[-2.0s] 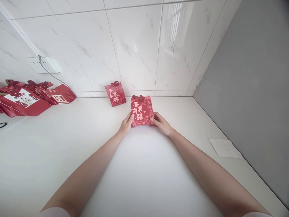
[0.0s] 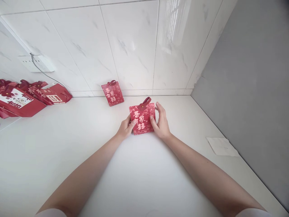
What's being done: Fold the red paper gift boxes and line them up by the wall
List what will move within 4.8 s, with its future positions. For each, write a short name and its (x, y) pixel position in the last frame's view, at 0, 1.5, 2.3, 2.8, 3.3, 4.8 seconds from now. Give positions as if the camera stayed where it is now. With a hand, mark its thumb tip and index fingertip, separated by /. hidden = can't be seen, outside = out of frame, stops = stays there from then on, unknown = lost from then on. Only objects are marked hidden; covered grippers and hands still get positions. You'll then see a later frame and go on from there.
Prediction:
left hand: (136, 120)/(137, 115) (131, 115)/(137, 112) (133, 117)/(136, 114) (133, 117)/(136, 113) (131, 117)/(133, 109) (138, 124)/(138, 112)
right hand: (152, 117)/(157, 103) (151, 116)/(149, 108) (151, 115)/(148, 113) (151, 115)/(148, 113) (150, 118)/(147, 114) (148, 119)/(144, 112)

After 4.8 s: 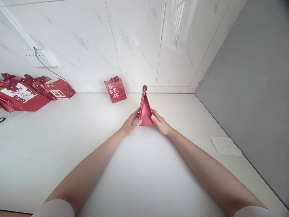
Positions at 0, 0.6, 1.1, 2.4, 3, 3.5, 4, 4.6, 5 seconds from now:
left hand: (141, 120)/(141, 108) (141, 120)/(140, 107) (140, 119)/(141, 108) (131, 110)/(136, 107) (134, 113)/(137, 110) stops

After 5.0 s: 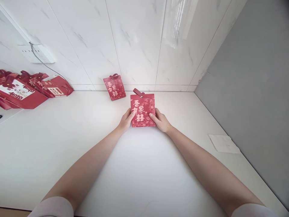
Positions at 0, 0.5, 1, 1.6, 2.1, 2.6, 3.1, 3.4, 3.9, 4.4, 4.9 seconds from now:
red paper gift box: (143, 110) (139, 121) (138, 122) (138, 131) (141, 140) (141, 140) (141, 139) (142, 140) (144, 138) stops
left hand: (135, 111)/(138, 108) (136, 108)/(136, 112) (138, 112)/(137, 114) (135, 124)/(127, 130) (137, 130)/(133, 135) (138, 129)/(135, 134) (134, 130)/(133, 131) (137, 131)/(129, 134) (138, 129)/(136, 130) (146, 128)/(146, 129) (145, 126)/(140, 132)
right hand: (150, 114)/(149, 111) (148, 121)/(152, 106) (147, 122)/(146, 112) (144, 124)/(141, 124) (147, 131)/(149, 135) (147, 130)/(148, 135) (149, 132)/(147, 131) (144, 133)/(146, 134) (145, 127)/(144, 130) (151, 116)/(149, 122) (145, 122)/(144, 126)

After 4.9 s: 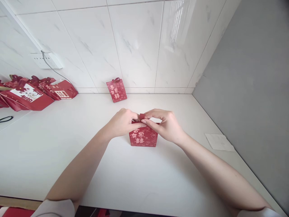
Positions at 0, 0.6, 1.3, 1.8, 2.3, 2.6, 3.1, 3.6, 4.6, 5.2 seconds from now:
red paper gift box: (144, 133) (143, 132) (143, 127) (148, 118) (144, 116) (145, 114) (145, 114) (145, 114) (148, 114) (149, 112)
left hand: (144, 124)/(140, 130) (143, 123)/(134, 129) (138, 130)/(142, 123) (139, 117)/(142, 113) (134, 112)/(142, 113) (135, 111)/(143, 111) (135, 112)/(142, 110) (135, 111)/(141, 111) (132, 111)/(141, 114) (137, 114)/(142, 117)
right hand: (144, 120)/(143, 124) (144, 117)/(143, 118) (150, 110)/(146, 108) (157, 109)/(156, 106) (152, 117)/(149, 112) (155, 114)/(149, 110) (154, 114)/(150, 113) (154, 115)/(150, 114) (156, 114)/(151, 113) (158, 112)/(154, 111)

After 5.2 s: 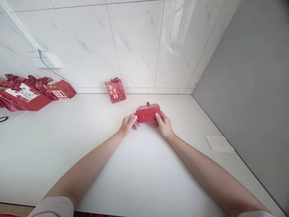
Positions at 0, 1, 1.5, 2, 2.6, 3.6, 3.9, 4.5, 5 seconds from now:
red paper gift box: (148, 113) (139, 111) (139, 109) (143, 109) (145, 110) (138, 112) (141, 113) stops
left hand: (136, 115)/(141, 118) (140, 118)/(134, 106) (140, 119)/(132, 105) (145, 123)/(135, 105) (144, 124)/(137, 106) (130, 111)/(144, 114) (131, 113)/(145, 117) (133, 112)/(146, 116) (129, 110)/(147, 116)
right hand: (157, 113)/(154, 112) (148, 125)/(144, 118) (150, 122)/(150, 111) (153, 119)/(153, 110) (157, 116)/(157, 109) (146, 125)/(147, 111) (148, 124)/(152, 109) stops

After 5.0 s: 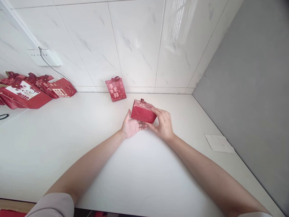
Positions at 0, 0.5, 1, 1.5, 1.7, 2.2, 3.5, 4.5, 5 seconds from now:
red paper gift box: (144, 112) (143, 117) (143, 117) (144, 117) (143, 118) (143, 119) (142, 112) (146, 116) (145, 111)
left hand: (129, 109)/(147, 115) (135, 111)/(150, 114) (137, 113)/(151, 115) (140, 115)/(153, 117) (138, 114)/(151, 116) (137, 112)/(151, 118) (136, 112)/(135, 107) (145, 130)/(144, 115) (141, 118)/(134, 104)
right hand: (147, 122)/(152, 109) (144, 127)/(147, 111) (144, 126)/(146, 111) (143, 128)/(145, 112) (143, 129)/(145, 112) (151, 121)/(146, 112) (146, 124)/(155, 105) (149, 130)/(149, 115) (150, 123)/(152, 109)

